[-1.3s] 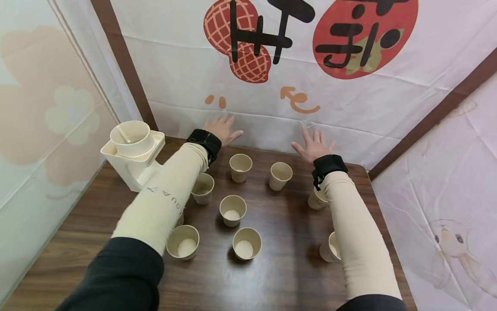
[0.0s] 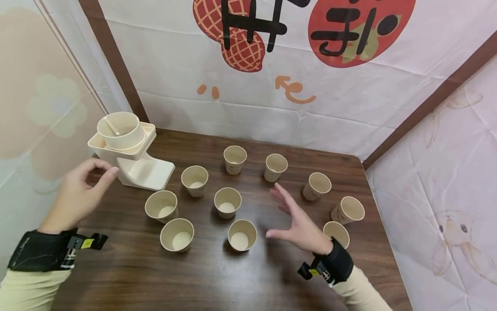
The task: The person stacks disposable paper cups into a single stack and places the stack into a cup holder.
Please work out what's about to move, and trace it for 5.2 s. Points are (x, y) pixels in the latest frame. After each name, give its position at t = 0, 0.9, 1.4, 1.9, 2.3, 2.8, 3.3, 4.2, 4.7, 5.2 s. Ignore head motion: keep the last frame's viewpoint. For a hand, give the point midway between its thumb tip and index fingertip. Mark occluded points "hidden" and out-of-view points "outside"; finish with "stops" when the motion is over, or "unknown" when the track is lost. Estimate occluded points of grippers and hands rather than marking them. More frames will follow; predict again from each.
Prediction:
cream plastic cup holder: (128, 154) (129, 153) (128, 153) (124, 160) (122, 165) stops
beige paper cup: (242, 236) (242, 236) (244, 237) (251, 241) (251, 249) (257, 252) (266, 250) stops
left hand: (108, 171) (115, 159) (115, 163) (113, 173) (111, 180) (110, 185) (112, 185) (81, 195) (104, 211) (145, 230)
right hand: (260, 208) (235, 235) (232, 238) (239, 243) (240, 250) (245, 253) (254, 252) stops

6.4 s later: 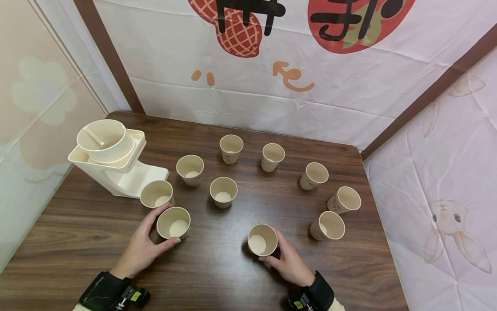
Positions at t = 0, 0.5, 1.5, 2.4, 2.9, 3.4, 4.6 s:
beige paper cup: (174, 224) (176, 225) (193, 226) (246, 225) (259, 230) (260, 236) (261, 237)
left hand: (166, 221) (169, 224) (187, 223) (239, 223) (252, 228) (255, 233) (255, 235)

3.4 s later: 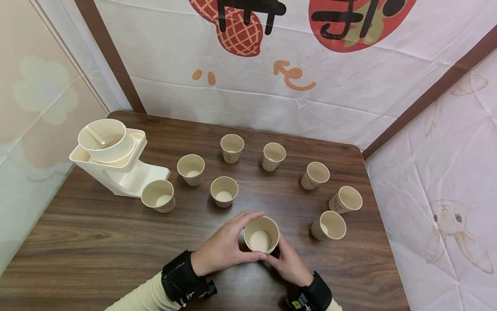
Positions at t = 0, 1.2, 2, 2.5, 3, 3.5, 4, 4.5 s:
left hand: (255, 233) (256, 235) (255, 236) (255, 237) (255, 237) (253, 234) (235, 223) (195, 203)

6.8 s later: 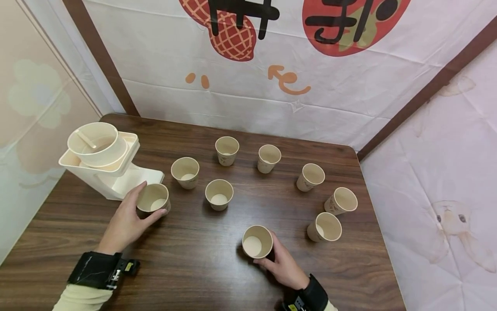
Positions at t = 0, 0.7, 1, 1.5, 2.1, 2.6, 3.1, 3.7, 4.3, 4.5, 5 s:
beige paper cup: (153, 200) (154, 200) (152, 201) (154, 200) (163, 200) (183, 203) (205, 211) (230, 220) (243, 228) (248, 228) (255, 230)
left hand: (145, 195) (145, 195) (144, 196) (144, 193) (153, 194) (174, 198) (197, 206) (222, 217) (239, 226) (245, 226) (250, 229)

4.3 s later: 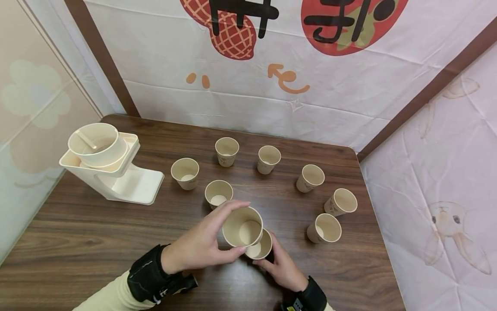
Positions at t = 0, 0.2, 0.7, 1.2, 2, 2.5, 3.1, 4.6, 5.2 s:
beige paper cup: (242, 227) (247, 227) (255, 230) (258, 235) (257, 240) stops
left hand: (239, 226) (244, 226) (249, 229) (253, 233) (252, 239) stops

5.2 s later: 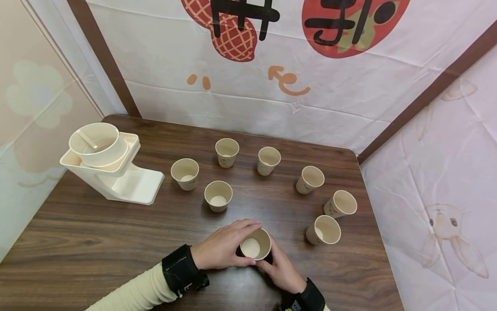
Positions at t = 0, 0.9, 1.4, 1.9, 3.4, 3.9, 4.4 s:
left hand: (249, 242) (247, 242) (247, 243) (246, 241) (218, 193) (215, 193) (212, 193)

